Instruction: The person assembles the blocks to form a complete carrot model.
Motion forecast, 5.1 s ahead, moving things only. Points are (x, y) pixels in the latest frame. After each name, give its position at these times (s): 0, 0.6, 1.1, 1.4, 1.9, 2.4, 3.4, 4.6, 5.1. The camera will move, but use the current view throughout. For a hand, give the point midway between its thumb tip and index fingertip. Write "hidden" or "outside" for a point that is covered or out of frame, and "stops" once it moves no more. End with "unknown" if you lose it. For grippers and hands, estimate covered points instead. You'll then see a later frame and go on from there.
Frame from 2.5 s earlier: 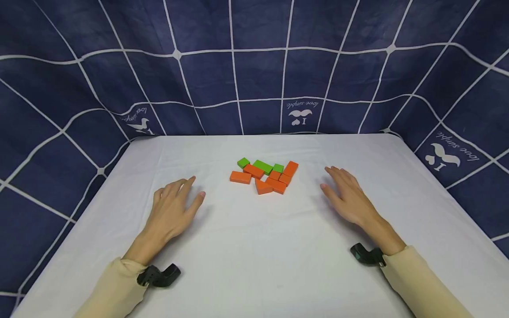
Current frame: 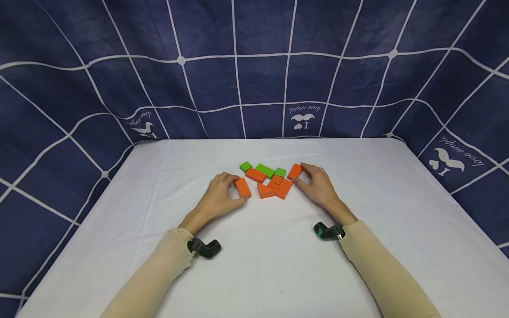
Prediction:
orange rectangular block: (243, 187) (246, 199) (252, 209) (250, 212) (245, 213) stops
orange rectangular block: (295, 172) (293, 175) (274, 199) (262, 210) (256, 213) stops
orange rectangular block: (278, 190) (278, 190) (278, 190) (278, 190) (278, 190) (278, 190) (278, 191) (290, 186) (295, 184)
left hand: (239, 189) (244, 203) (249, 213) (249, 217) (244, 218) stops
right hand: (296, 172) (294, 175) (272, 200) (260, 211) (255, 215) (255, 214) (271, 194) (288, 189) (294, 185)

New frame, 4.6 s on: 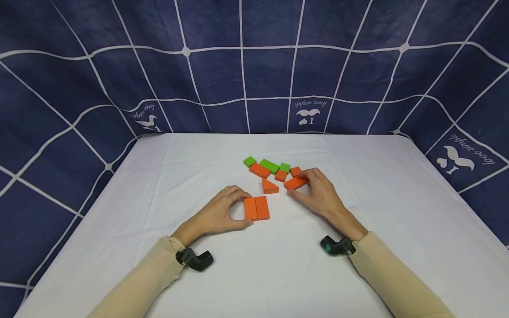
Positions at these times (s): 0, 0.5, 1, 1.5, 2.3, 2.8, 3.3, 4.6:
orange rectangular block: (295, 183) (300, 180) (296, 181) (284, 193) (276, 207) stops
right hand: (293, 186) (299, 181) (295, 181) (282, 196) (274, 209) (273, 208) (274, 207) (294, 172)

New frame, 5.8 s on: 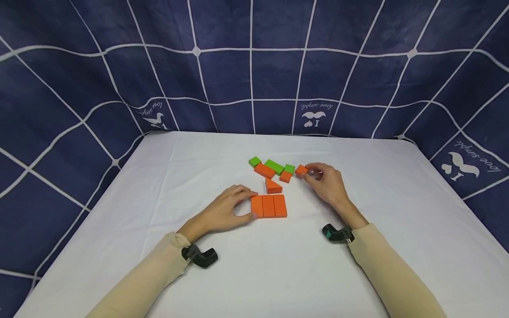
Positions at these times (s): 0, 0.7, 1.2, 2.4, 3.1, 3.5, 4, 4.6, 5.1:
small orange square block: (301, 171) (289, 179) (277, 199) (266, 223) stops
right hand: (303, 172) (292, 182) (278, 201) (267, 227) (269, 212) (280, 184) (287, 179) stops

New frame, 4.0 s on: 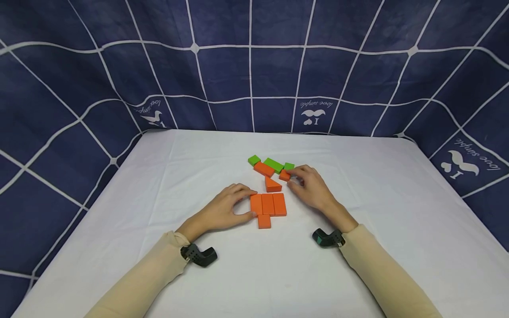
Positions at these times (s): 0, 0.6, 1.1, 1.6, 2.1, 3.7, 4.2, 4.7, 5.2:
small orange square block: (285, 175) (286, 176) (288, 177) (288, 179) (286, 183) (278, 220) stops
right hand: (287, 178) (289, 177) (290, 178) (290, 182) (289, 185) (280, 224) (279, 225) (279, 223) (277, 208)

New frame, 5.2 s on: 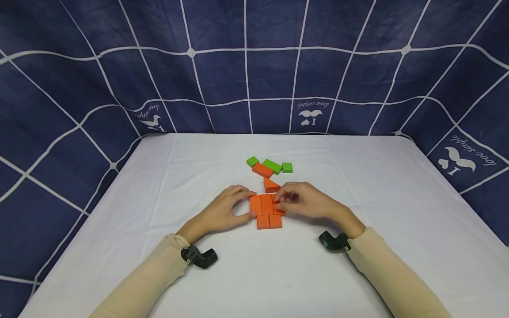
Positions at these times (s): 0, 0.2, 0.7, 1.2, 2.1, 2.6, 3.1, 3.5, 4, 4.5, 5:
orange triangular block: (271, 185) (271, 185) (271, 186) (272, 186) (273, 186) (276, 187) (278, 187) (279, 186) stops
right hand: (275, 207) (275, 198) (273, 195) (274, 194) (276, 192) (275, 192) (276, 189) (276, 187) stops

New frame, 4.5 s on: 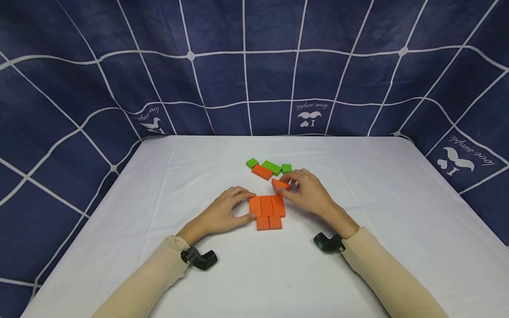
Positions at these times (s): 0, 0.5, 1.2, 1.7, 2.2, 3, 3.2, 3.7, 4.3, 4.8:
orange rectangular block: (262, 172) (262, 172) (262, 172) (261, 172) (262, 178) (263, 177) (262, 180) (266, 197) (268, 212) (269, 221)
right hand: (277, 188) (278, 186) (274, 180) (266, 180) (267, 181) (269, 179) (270, 182) (274, 199) (276, 214) (276, 222)

